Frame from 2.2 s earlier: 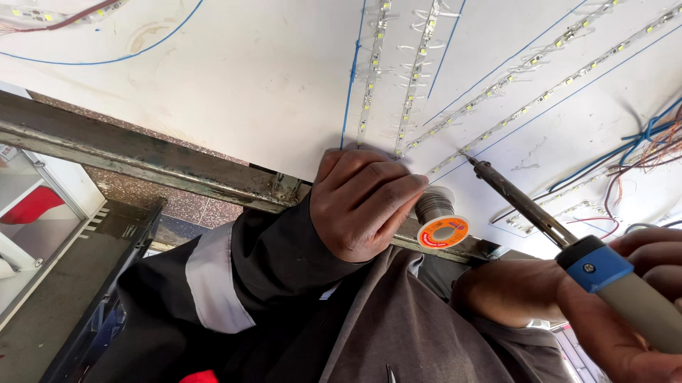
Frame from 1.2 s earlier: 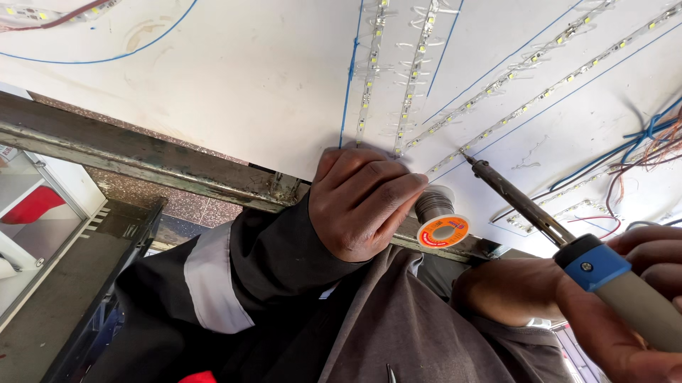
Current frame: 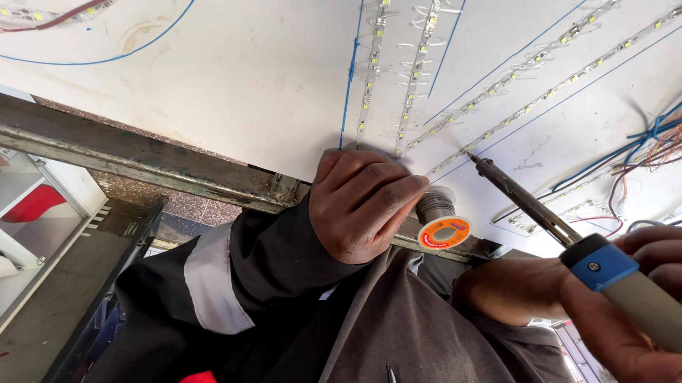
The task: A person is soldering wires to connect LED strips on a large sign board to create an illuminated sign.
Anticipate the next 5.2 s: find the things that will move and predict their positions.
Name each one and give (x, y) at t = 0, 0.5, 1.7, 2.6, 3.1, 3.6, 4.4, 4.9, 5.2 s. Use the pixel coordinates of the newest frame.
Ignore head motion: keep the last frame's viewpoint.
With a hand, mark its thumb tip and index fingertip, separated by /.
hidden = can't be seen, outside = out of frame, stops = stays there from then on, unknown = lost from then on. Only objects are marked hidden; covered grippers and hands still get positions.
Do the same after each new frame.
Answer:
soldering iron with blue and grey handle: (598, 263) (599, 265) (664, 239) outside outside hidden outside outside hidden
left hand: (418, 180)/(422, 182) (418, 179)/(422, 183) (435, 195)/(437, 191) (428, 191)/(436, 192) (442, 205)/(450, 204) (430, 195)/(429, 198) (435, 196)/(439, 199) (437, 187)/(445, 189) (435, 187)/(440, 191)
right hand: outside/(637, 298) outside/(636, 299) outside/(677, 258) outside outside unknown

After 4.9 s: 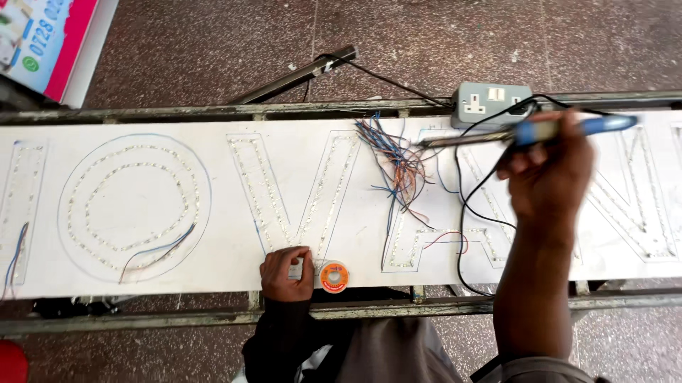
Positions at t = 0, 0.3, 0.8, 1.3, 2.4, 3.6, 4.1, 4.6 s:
soldering iron with blue and grey handle: (525, 133) (523, 48) (413, 125) (446, 161) (505, 172) (492, 169) stops
solder spool with orange label: (334, 277) (334, 277) (334, 277) (334, 277) (405, 233) stops
bunch of blue and brown wires: (400, 162) (400, 162) (400, 162) (400, 162) (400, 162) (395, 158) (397, 151) (403, 136)
left hand: (307, 254)/(307, 251) (305, 254)/(306, 253) (304, 260)/(304, 261) (305, 265)/(305, 267) (386, 255)/(391, 234) (354, 132)/(355, 124) (370, 109)/(371, 105) (382, 101)/(376, 99)
right hand: (579, 113)/(542, 121) (495, 54)/(498, 69) (443, 113)/(427, 118) (475, 157)/(457, 161) (539, 171)/(515, 176) (525, 165)/(504, 169) (526, 164)/(500, 168) (531, 165)/(507, 168)

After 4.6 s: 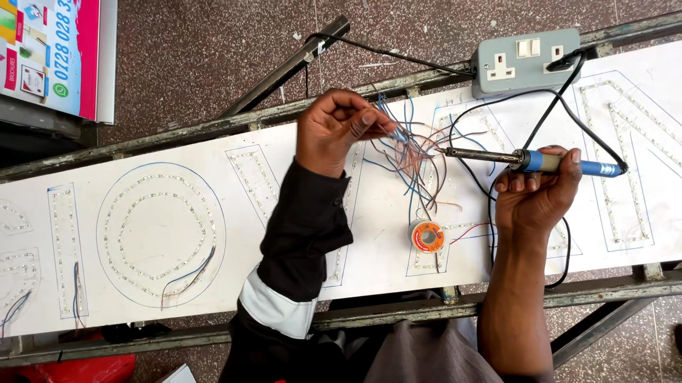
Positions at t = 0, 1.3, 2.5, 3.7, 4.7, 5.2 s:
soldering iron with blue and grey handle: (531, 161) (539, 169) (496, 135) (510, 100) (499, 99) (505, 100)
bunch of blue and brown wires: (408, 144) (388, 158) (414, 155) (410, 153) (398, 145) (398, 145)
left hand: (372, 114)/(366, 109) (303, 98)/(334, 106) (388, 136)/(405, 149) (388, 143)/(404, 154) (473, 160)/(473, 183) (458, 147)/(462, 166)
right hand: (578, 154)/(545, 159) (585, 159)/(551, 171) (485, 167)/(489, 162) (510, 136)/(487, 115) (496, 135)/(475, 100) (506, 142)/(486, 104)

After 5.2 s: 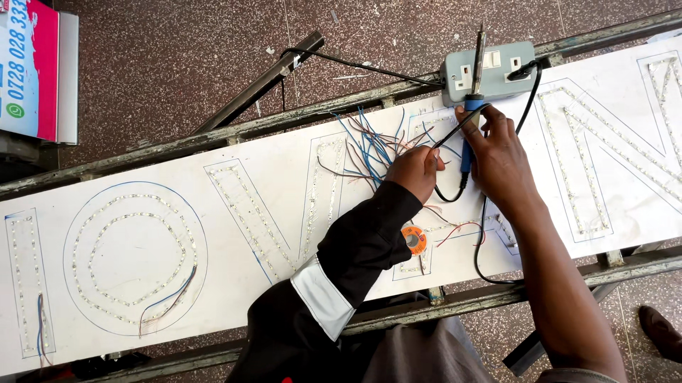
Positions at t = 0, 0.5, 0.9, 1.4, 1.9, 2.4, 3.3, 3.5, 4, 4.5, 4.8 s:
soldering iron with blue and grey handle: (474, 104) (475, 92) (473, 91) (472, 88) (471, 86) (464, 89) stops
bunch of blue and brown wires: (378, 147) (378, 147) (378, 147) (378, 147) (378, 147) (378, 147) (377, 159) (379, 165) (370, 167) stops
single brown wire: hidden hidden hidden hidden hidden hidden (348, 211) (263, 247) (317, 223) (336, 223) (335, 212)
left hand: (434, 150)/(439, 167) (447, 151)/(450, 168) (449, 153)/(450, 163) (431, 153)/(437, 156) (420, 167)/(432, 167) (379, 205)/(401, 191) (309, 226)/(331, 218) (252, 242)/(280, 235) (298, 207)/(318, 217) (309, 204)/(326, 212) (323, 193)/(344, 202)
right hand: (478, 143)/(458, 108) (480, 128)/(468, 112) (472, 128)/(483, 125) (472, 127)/(484, 125) (477, 128)/(490, 124) (439, 185)/(438, 178) (384, 194)/(376, 189) (402, 194)/(397, 186) (413, 188)/(415, 177) (388, 177)/(393, 174) (400, 169)/(401, 170)

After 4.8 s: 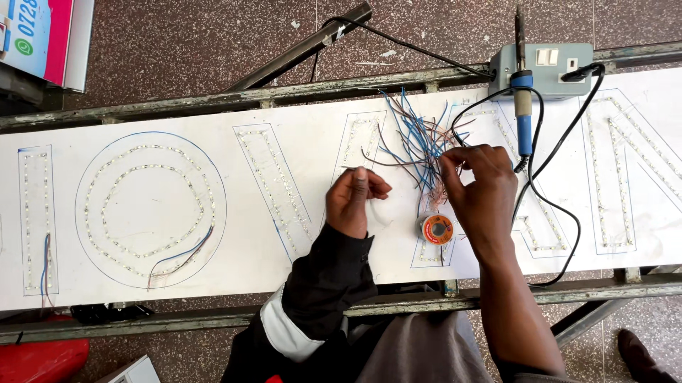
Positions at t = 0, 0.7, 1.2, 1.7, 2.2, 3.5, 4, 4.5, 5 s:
bunch of blue and brown wires: (422, 144) (431, 130) (428, 130) (426, 136) (432, 159) stops
single blue wire: hidden hidden (508, 145) (628, 156) (607, 154) (675, 219) hidden hidden hidden
single blue wire: hidden hidden hidden hidden hidden hidden (381, 148) (376, 163) (390, 190)
left hand: (361, 170)/(380, 183) (462, 158)/(470, 149) (467, 176)/(467, 168) (446, 170)/(449, 159) (451, 189)/(459, 178) (412, 167)/(411, 161) (400, 176)/(396, 171) (405, 184)/(402, 179) (386, 181)/(396, 183)
right hand: (446, 156)/(447, 157) (477, 153)/(483, 152) (506, 145)/(511, 145) (623, 160)/(627, 169) (595, 162)/(594, 169) outside (463, 147)/(462, 143) (422, 195)/(418, 184) (436, 205)/(429, 201)

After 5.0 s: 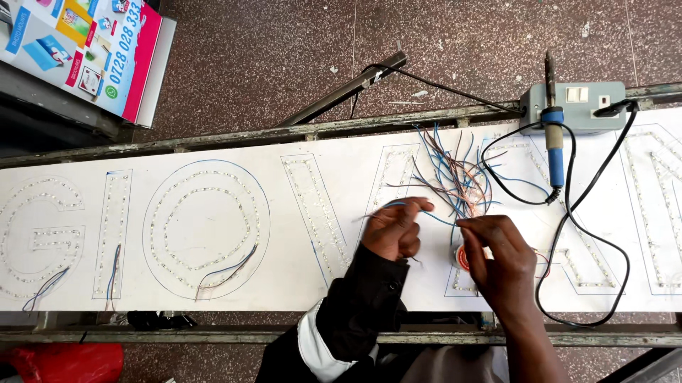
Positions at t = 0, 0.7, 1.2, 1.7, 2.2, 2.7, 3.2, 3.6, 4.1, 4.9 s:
single blue wire: (421, 212) (503, 232) (458, 239) (463, 246) (468, 246) (474, 236) (483, 252) (500, 262) (508, 259) (479, 247)
left hand: (417, 204)/(427, 207) (359, 201)/(356, 220) (416, 236)/(409, 213) (415, 240)/(413, 240) (408, 238)/(407, 249) (414, 239)/(406, 245) (428, 249)/(418, 263) (423, 248)/(419, 262) (423, 247)/(418, 261) (404, 235)/(428, 230)
right hand: (465, 226)/(458, 222) (536, 242)/(532, 245) (513, 252)/(507, 255) (521, 249)/(516, 250) (533, 250)/(532, 247) (513, 257)/(504, 275) (468, 240)/(464, 267) (476, 261)/(477, 261) (490, 247)/(482, 272) (471, 253)/(458, 269)

